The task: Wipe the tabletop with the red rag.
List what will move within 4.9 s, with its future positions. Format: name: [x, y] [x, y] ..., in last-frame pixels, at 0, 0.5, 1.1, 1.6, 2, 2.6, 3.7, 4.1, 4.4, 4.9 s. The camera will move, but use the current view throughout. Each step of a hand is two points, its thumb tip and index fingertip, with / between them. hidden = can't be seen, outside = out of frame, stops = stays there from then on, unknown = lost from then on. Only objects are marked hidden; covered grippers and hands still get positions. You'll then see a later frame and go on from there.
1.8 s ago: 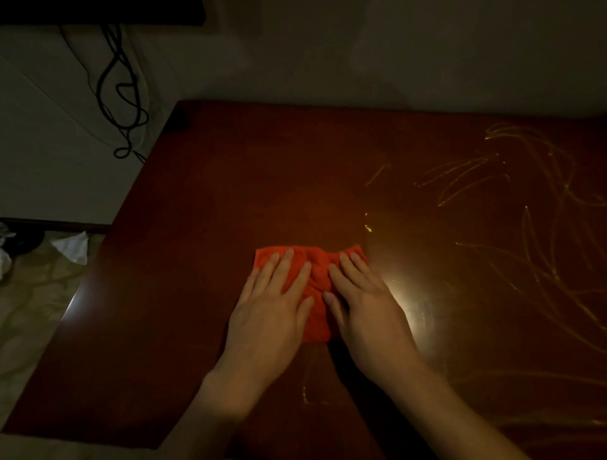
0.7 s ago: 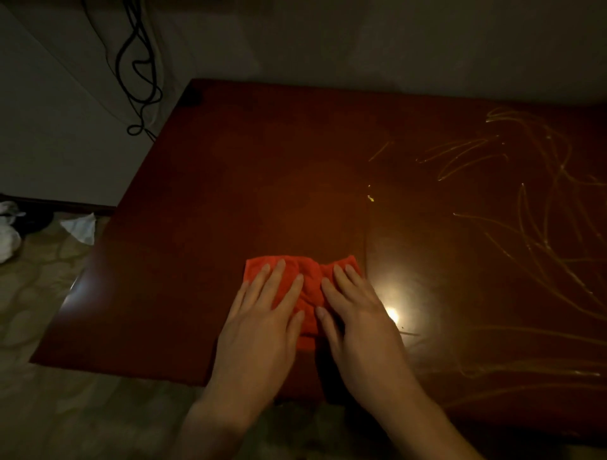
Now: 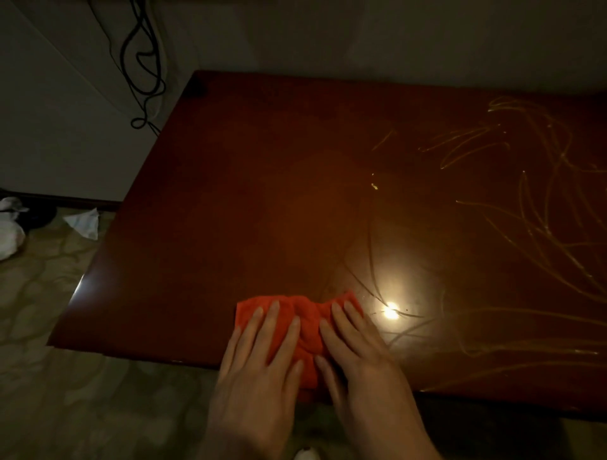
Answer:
red rag: [299, 346] [305, 306] [375, 310] [398, 340] [404, 340] [407, 303] [392, 206] [394, 214] [382, 174] [387, 180]
left hand: [301, 347]/[298, 316] [308, 319]/[301, 288] [385, 305]/[372, 275] [410, 337]/[396, 313] [424, 338]/[402, 323] [425, 300]/[405, 281] [403, 185]/[387, 169] [416, 198]/[399, 181] [394, 158]/[379, 146] [401, 164]/[387, 151]
right hand: [317, 353]/[315, 322] [325, 314]/[325, 284] [393, 303]/[398, 272] [422, 348]/[423, 308] [429, 344]/[419, 317] [429, 296]/[416, 284] [407, 194]/[404, 176] [408, 211]/[401, 201] [401, 164]/[397, 149] [401, 174]/[400, 156]

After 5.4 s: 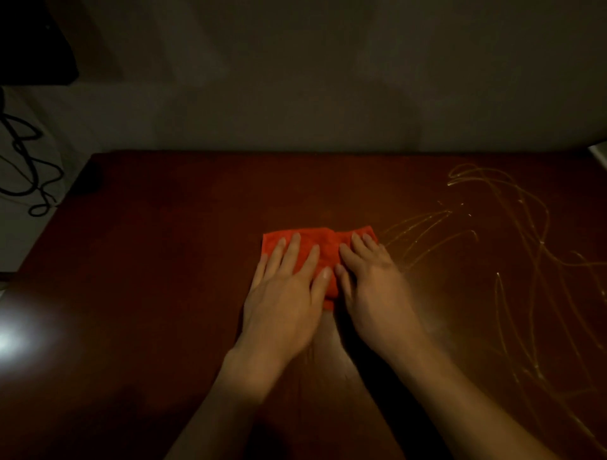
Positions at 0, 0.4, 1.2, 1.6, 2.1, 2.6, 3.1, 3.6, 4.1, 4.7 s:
red rag: [319, 268] [315, 242] [307, 206] [300, 169] [259, 179] [315, 180] [303, 193] [328, 208] [349, 229] [354, 211]
left hand: [327, 267]/[317, 237] [318, 234]/[310, 208] [308, 199]/[303, 180] [304, 159]/[300, 147] [262, 172]/[259, 168] [318, 171]/[311, 161] [306, 175]/[297, 161] [334, 202]/[330, 181] [357, 204]/[347, 182] [353, 196]/[353, 172]
right hand: [340, 263]/[341, 244] [334, 232]/[335, 216] [323, 197]/[325, 184] [321, 161]/[325, 166] [281, 184]/[275, 177] [330, 179]/[333, 184] [318, 183]/[320, 176] [345, 210]/[340, 201] [368, 219]/[366, 204] [365, 202]/[375, 180]

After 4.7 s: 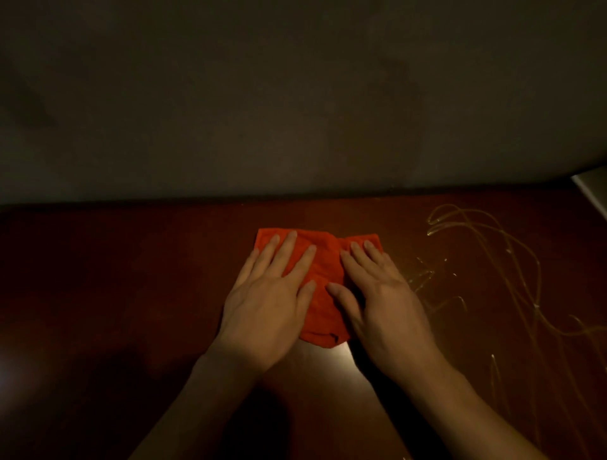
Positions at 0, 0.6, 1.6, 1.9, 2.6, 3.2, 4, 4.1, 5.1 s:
red rag: [318, 285] [334, 276] [328, 283] [336, 355] [349, 427] outside outside outside outside
left hand: [315, 275]/[315, 230] [334, 274]/[319, 240] [335, 286]/[312, 237] [346, 359]/[318, 304] [355, 434]/[324, 365] outside outside outside outside
right hand: [331, 275]/[343, 239] [347, 276]/[361, 236] [340, 279]/[352, 232] [352, 355]/[363, 296] [374, 445]/[381, 362] outside outside outside outside

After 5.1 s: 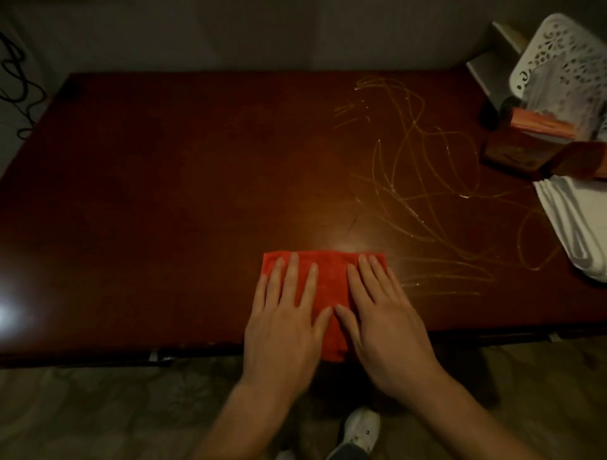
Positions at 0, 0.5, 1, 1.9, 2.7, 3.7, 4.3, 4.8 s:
red rag: [325, 304] [351, 280] [378, 299] [374, 235] [370, 228] [357, 160] [352, 152] [346, 124]
left hand: [329, 305]/[309, 264] [356, 280]/[335, 246] [384, 300]/[360, 269] [376, 238]/[353, 207] [375, 224]/[350, 202] [359, 151]/[340, 128] [355, 153]/[336, 137] [352, 123]/[336, 103]
right hand: [336, 301]/[349, 259] [365, 272]/[375, 236] [394, 288]/[397, 258] [388, 233]/[390, 211] [385, 220]/[385, 202] [368, 145]/[374, 126] [361, 135]/[366, 116] [358, 115]/[361, 100]

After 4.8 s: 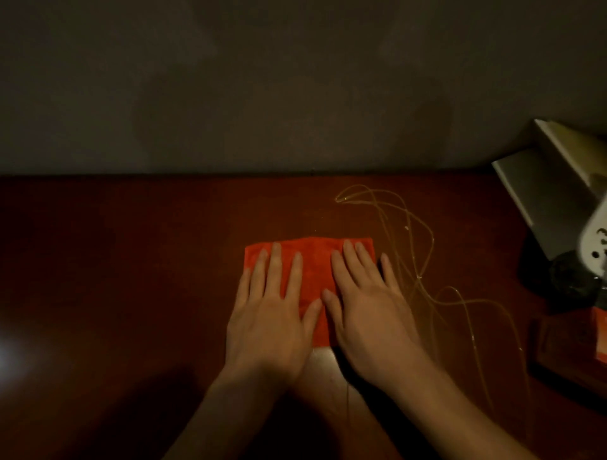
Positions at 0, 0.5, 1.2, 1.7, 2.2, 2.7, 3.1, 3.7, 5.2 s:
red rag: [310, 290] [314, 213] [319, 198] [345, 252] [364, 237] [361, 202] [376, 319] [389, 260] [392, 343]
left hand: [319, 293]/[298, 247] [318, 214]/[301, 178] [323, 197]/[307, 166] [350, 249]/[331, 220] [374, 240]/[353, 205] [369, 207]/[352, 173] [382, 331]/[359, 286] [398, 271]/[378, 228] [408, 351]/[376, 293]
right hand: [327, 284]/[336, 244] [327, 206]/[338, 179] [332, 192]/[344, 168] [361, 237]/[372, 210] [382, 231]/[392, 200] [377, 202]/[387, 174] [395, 314]/[400, 277] [409, 263]/[417, 231] [412, 342]/[419, 292]

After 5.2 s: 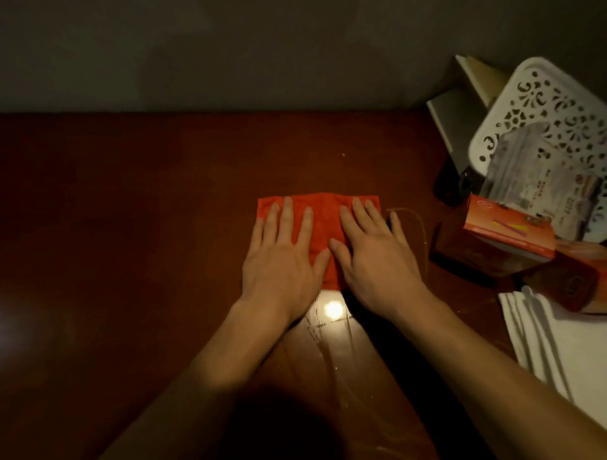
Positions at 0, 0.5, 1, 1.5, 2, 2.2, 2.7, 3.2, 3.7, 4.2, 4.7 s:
red rag: [319, 241] [338, 378] [341, 452] [339, 415] outside [384, 395] [357, 231] [340, 142] [342, 184] [373, 336] [443, 444]
left hand: [328, 242]/[307, 201] [344, 380]/[314, 314] outside/[314, 385] [348, 433]/[315, 353] outside/[354, 437] [390, 401]/[356, 341] [361, 223]/[344, 182] [342, 140]/[330, 112] [344, 184]/[333, 151] [378, 345]/[357, 290] [461, 445]/[426, 356]
right hand: [333, 236]/[344, 201] [353, 366]/[362, 308] [358, 457]/[363, 377] [359, 421]/[367, 349] outside/[411, 429] [406, 397]/[412, 329] [369, 218]/[385, 187] [353, 134]/[366, 116] [353, 179]/[368, 158] [388, 334]/[400, 300] [491, 458]/[491, 376]

